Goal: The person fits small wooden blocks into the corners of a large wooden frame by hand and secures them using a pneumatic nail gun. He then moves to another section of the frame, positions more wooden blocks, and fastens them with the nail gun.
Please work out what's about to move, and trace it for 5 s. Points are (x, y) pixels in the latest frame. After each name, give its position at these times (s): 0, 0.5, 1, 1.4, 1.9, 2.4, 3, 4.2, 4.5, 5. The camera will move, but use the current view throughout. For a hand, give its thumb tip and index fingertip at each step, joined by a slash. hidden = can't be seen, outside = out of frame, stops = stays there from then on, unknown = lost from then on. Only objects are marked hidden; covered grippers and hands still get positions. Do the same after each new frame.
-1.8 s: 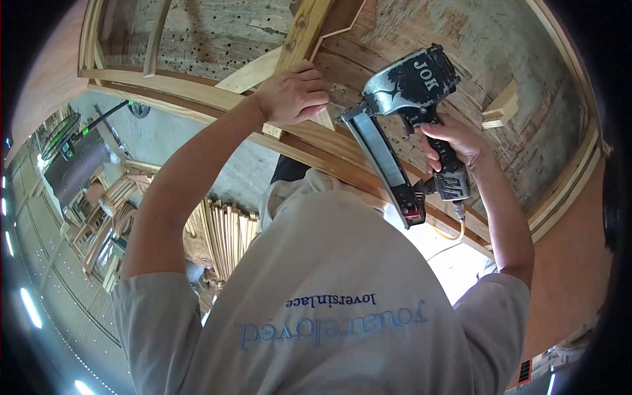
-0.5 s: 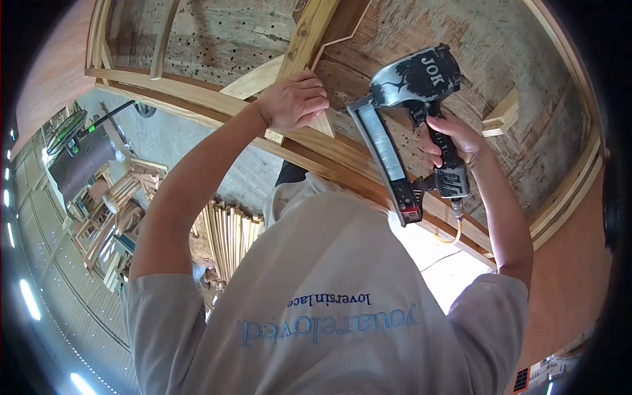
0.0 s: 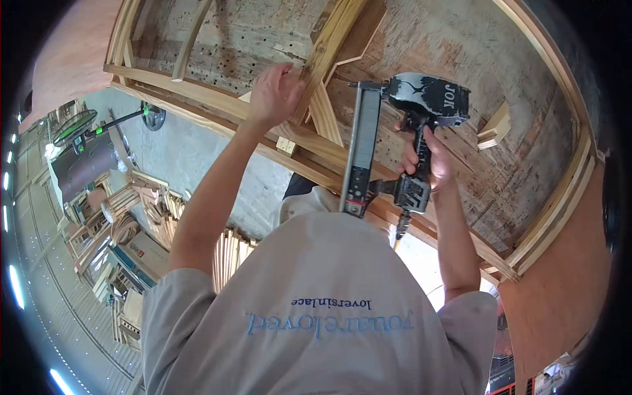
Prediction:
black pneumatic nail gun: (405, 123) (384, 128) (384, 126) (385, 130) (405, 143) (382, 160) (339, 144) (346, 141) (332, 140) (332, 147)
left hand: (299, 83)/(291, 66) (305, 102)/(289, 73) (289, 92)/(283, 73) (285, 92)/(283, 75) (283, 94)/(281, 75) (287, 127)/(293, 113) (309, 200)/(318, 219) (318, 196)/(324, 217) (313, 202)/(312, 223) (302, 195)/(310, 213)
right hand: (429, 126)/(398, 128) (406, 125)/(378, 125) (405, 127)/(379, 127) (407, 130)/(377, 130) (427, 144)/(399, 137) (388, 162)/(374, 159) (328, 131)/(322, 142) (327, 132)/(323, 142) (316, 130)/(309, 152) (312, 136)/(308, 143)

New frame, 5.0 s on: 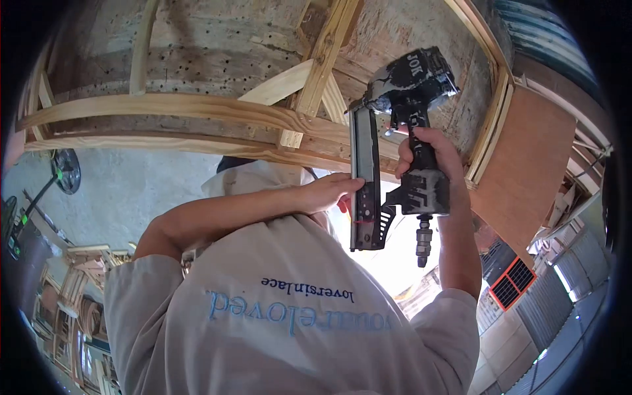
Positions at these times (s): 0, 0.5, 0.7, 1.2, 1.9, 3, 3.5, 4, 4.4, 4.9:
black pneumatic nail gun: (403, 133) (394, 138) (386, 132) (377, 130) (378, 131) (474, 177) (454, 146) stops
wooden-handled claw hammer: (142, 41) (142, 41) (142, 41) (142, 41) (142, 41) (379, 66) (386, 104) (395, 124) (384, 117) (377, 97)
left hand: (362, 181)/(366, 195) (333, 126)/(348, 145) (322, 110)/(334, 133) (311, 106)/(325, 134) (311, 109)/(312, 129) (370, 114)/(353, 101) (367, 134)/(361, 119) (392, 141)/(372, 116) (378, 129)/(362, 108) (362, 118)/(347, 93)
right hand: (419, 129)/(402, 134) (428, 134)/(396, 123) (421, 135)/(386, 121) (415, 124)/(379, 113) (415, 127)/(379, 112) (472, 186)/(470, 184) (456, 156)/(457, 152) (428, 170)/(431, 166) (428, 186)/(437, 176) (464, 230)/(466, 230)

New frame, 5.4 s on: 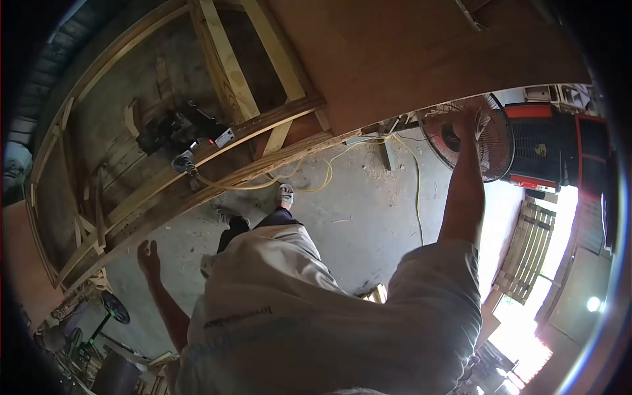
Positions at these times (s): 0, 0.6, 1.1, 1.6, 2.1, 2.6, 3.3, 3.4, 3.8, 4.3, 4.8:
black pneumatic nail gun: (180, 133) (180, 133) (180, 133) (180, 133) (180, 133) (180, 133) (175, 134) (175, 134) (175, 149) (184, 146) (177, 148)
small angle-cut wooden block: (129, 118) (129, 118) (129, 118) (129, 118) (129, 118) (129, 118) (129, 118) (129, 118) (129, 118) (129, 109) (115, 87)
electric fan with orange blades: (464, 138) (467, 130) (471, 129) (468, 123) (467, 129) (460, 143) (460, 143) (460, 143) (460, 143) hidden hidden
left hand: (152, 242)/(143, 239) (165, 221)/(156, 218) (160, 227)/(152, 224) (156, 224)/(148, 222) (159, 210)/(153, 211) (143, 196)/(134, 195) (148, 171)/(149, 187) (149, 171)/(150, 184) (154, 188)/(152, 195) (137, 115)/(137, 122) (114, 92)/(118, 93)
right hand: (452, 115)/(464, 105) (457, 92)/(464, 76) (516, 146)/(521, 148) (512, 153)/(513, 154) (504, 155)/(502, 155) (351, 174)/(346, 175) (160, 151)/(180, 140) (163, 158)/(183, 152) (171, 174)/(184, 173) (170, 167)/(183, 159) (151, 89)/(155, 91)

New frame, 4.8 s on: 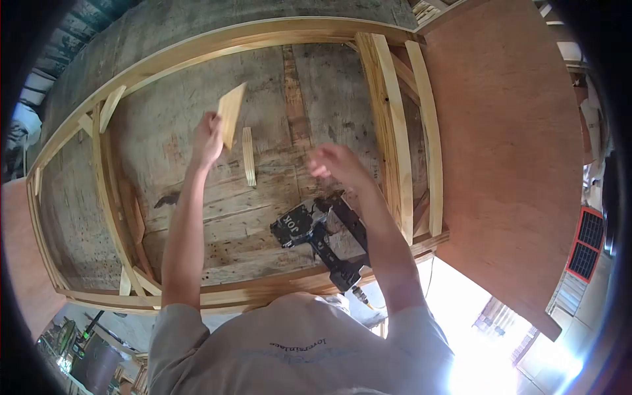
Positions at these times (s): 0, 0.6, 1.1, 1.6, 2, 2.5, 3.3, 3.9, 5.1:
black pneumatic nail gun: (321, 235) (321, 235) (321, 235) (321, 235) (321, 235) (321, 235) (321, 235) (321, 235) (326, 219)
small angle-cut wooden block: (231, 114) (345, 47) (349, 44) (350, 43) (350, 43) (350, 43) (349, 42) (346, 41) (341, 42)
left hand: (221, 116)/(223, 118) (329, 52)/(328, 54) (324, 30)/(326, 37) (321, 30)/(324, 36) (322, 31)/(325, 37) (323, 30)/(326, 37) (338, 47)/(335, 15) stops
right hand: (313, 158)/(311, 159) (352, 58)/(346, 58) (357, 57)/(351, 54) (357, 56)/(351, 53) (358, 56)/(351, 54) (358, 56)/(352, 52) (359, 56)/(352, 52) (368, 59)/(352, 54) (317, 246)/(338, 205)

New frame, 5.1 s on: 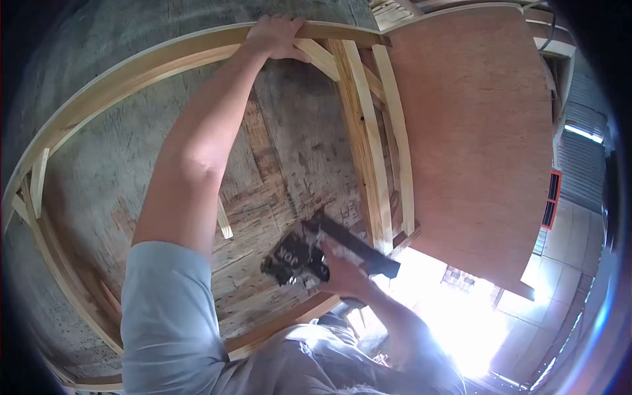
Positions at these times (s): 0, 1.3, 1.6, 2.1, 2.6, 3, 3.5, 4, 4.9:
black pneumatic nail gun: (318, 255) (306, 127) (308, 123) (307, 128) (318, 98) (314, 92) (321, 92) (334, 104) (364, 45)
left hand: (307, 57)/(301, 18) (305, 59)/(302, 19) (306, 60)/(298, 22) (307, 58)/(299, 22) outside/(275, 1) outside outside (269, 3)/(263, 2) (279, 178)/(262, 159)
right hand: (319, 285)/(327, 239) (309, 159)/(321, 124) (309, 156)/(323, 121) (311, 163)/(325, 128) (337, 133)/(323, 91) (337, 123)/(321, 86) (347, 121)/(335, 90) (362, 133)/(338, 85) (371, 57)/(392, 50)

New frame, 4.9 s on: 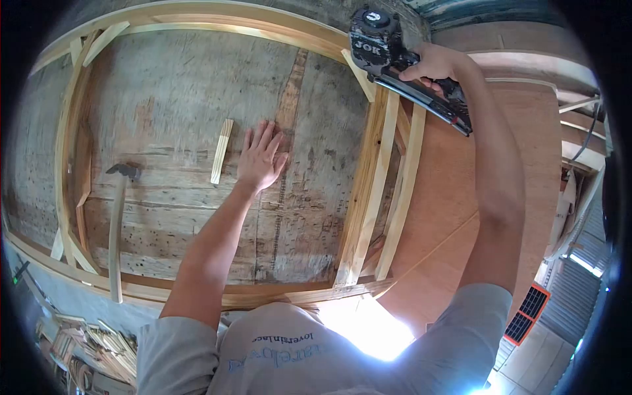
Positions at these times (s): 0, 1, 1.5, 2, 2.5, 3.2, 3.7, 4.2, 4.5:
black pneumatic nail gun: (400, 67) (398, 69) (396, 70) (393, 67) (419, 67) (408, 68) (409, 70) (404, 70) (400, 68)
right hand: (402, 77)/(421, 79) (407, 83)/(417, 81) (410, 85)/(421, 81) (404, 80)/(422, 82) (425, 59)/(419, 52) (419, 60)/(411, 57) (425, 65)/(408, 55) (423, 64)/(406, 56) (419, 60)/(404, 54)

